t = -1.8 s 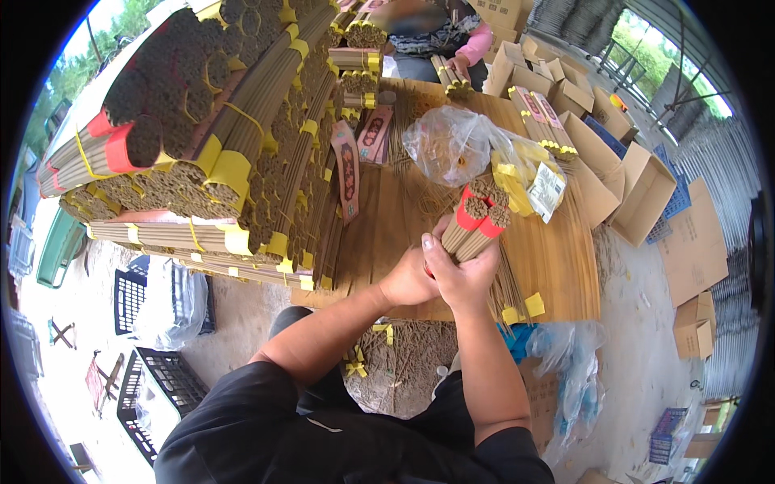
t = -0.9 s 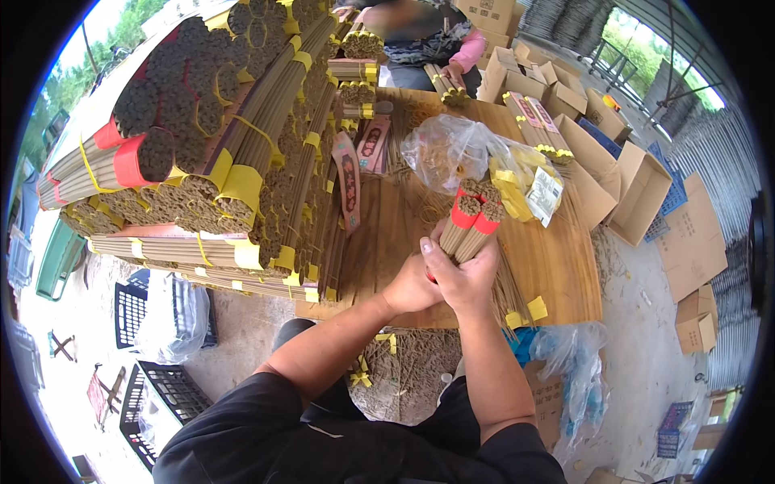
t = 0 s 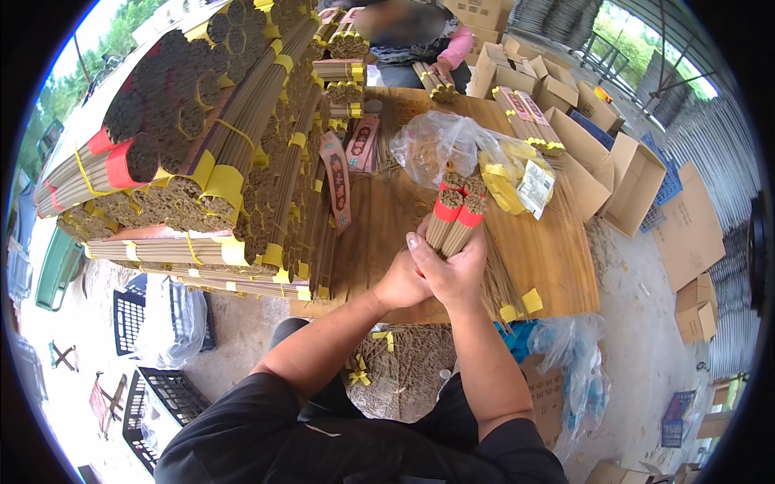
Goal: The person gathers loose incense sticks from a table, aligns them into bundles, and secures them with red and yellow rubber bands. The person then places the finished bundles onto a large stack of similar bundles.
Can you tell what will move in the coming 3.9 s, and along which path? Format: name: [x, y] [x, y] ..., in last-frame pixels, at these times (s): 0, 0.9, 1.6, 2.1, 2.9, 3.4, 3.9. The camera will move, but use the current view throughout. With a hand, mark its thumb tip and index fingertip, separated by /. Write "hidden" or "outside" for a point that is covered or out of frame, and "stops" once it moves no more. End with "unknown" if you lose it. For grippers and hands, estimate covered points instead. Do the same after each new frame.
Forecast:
red-banded incense bundles: [453, 219] [447, 218] [447, 217] [444, 217] [438, 216] [405, 230] [399, 242]
yellow-banded incense bundles: hidden hidden hidden [401, 51] [401, 51] [462, 78] [457, 80]
left hand: [449, 269]/[451, 234] [446, 271]/[447, 238] [447, 273]/[446, 244] [446, 273]/[445, 248] [441, 275]/[438, 257] [435, 275]/[429, 269] [429, 284]/[427, 276]
right hand: [415, 235]/[435, 218] [409, 236]/[436, 205] [411, 238]/[436, 206] [408, 235]/[433, 208] [408, 238]/[434, 200] [482, 96]/[495, 82] [470, 118]/[482, 104]

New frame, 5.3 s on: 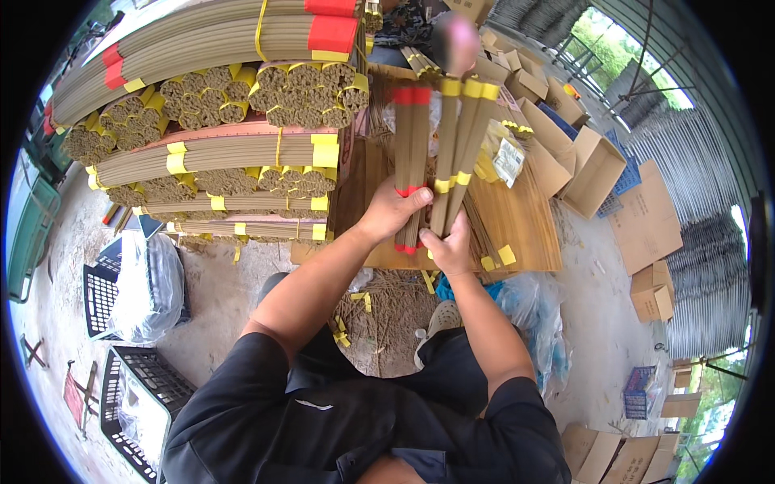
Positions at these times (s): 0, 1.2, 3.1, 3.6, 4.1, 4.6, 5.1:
red-banded incense bundles: [411, 163] [468, 155] [477, 156] [499, 157] [493, 163] [477, 175] [478, 169]
yellow-banded incense bundles: [458, 151] [468, 177] [474, 171] [487, 162] [495, 171] [484, 175] [483, 171]
left hand: [433, 194]/[432, 185] [436, 202]/[423, 168] [443, 202]/[427, 167] [450, 215]/[436, 169] [454, 217]/[442, 172] [448, 213]/[441, 182] [445, 209]/[436, 182]
right hand: [425, 232]/[439, 199] [454, 174]/[466, 143] [461, 175]/[489, 145] [478, 173]/[485, 144] [483, 184]/[489, 148] [479, 172]/[480, 145] [491, 172]/[488, 143]

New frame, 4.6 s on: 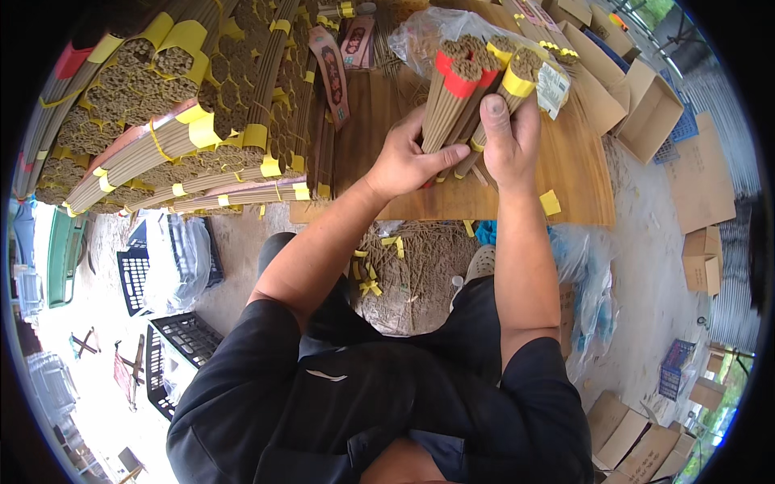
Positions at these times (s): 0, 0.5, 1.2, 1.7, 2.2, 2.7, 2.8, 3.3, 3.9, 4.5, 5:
red-banded incense bundles: [452, 103] [460, 91] [457, 83] [428, 78] [400, 65] [458, 83] [406, 111] stops
yellow-banded incense bundles: [499, 103] [497, 98] [504, 88] [501, 95] [503, 117] [576, 133] [584, 136] [587, 136] [526, 107] [517, 109] [503, 101]
yellow-banded incense bundles: [393, 27] [393, 27] [393, 27] [393, 27] [393, 27] [393, 27] [393, 27] [391, 13] [469, 71] [461, 100] [460, 100]
left hand: [465, 154]/[456, 114] [462, 148]/[451, 113] [467, 154]/[451, 111] [467, 152]/[452, 110] [447, 123]/[435, 101] [458, 104]/[435, 87] [464, 82]/[432, 65] [404, 41]/[393, 41] [448, 162]/[446, 115] [470, 147]/[447, 89] [467, 148]/[435, 79]
right hand: [490, 99]/[495, 61] [512, 98]/[507, 58] [495, 107]/[514, 66] [484, 113]/[503, 76] [495, 95]/[512, 88] [600, 105]/[610, 105] [604, 108]/[616, 109] [602, 108]/[612, 107] [514, 91]/[517, 76] [494, 121]/[510, 76] [507, 119]/[493, 69]

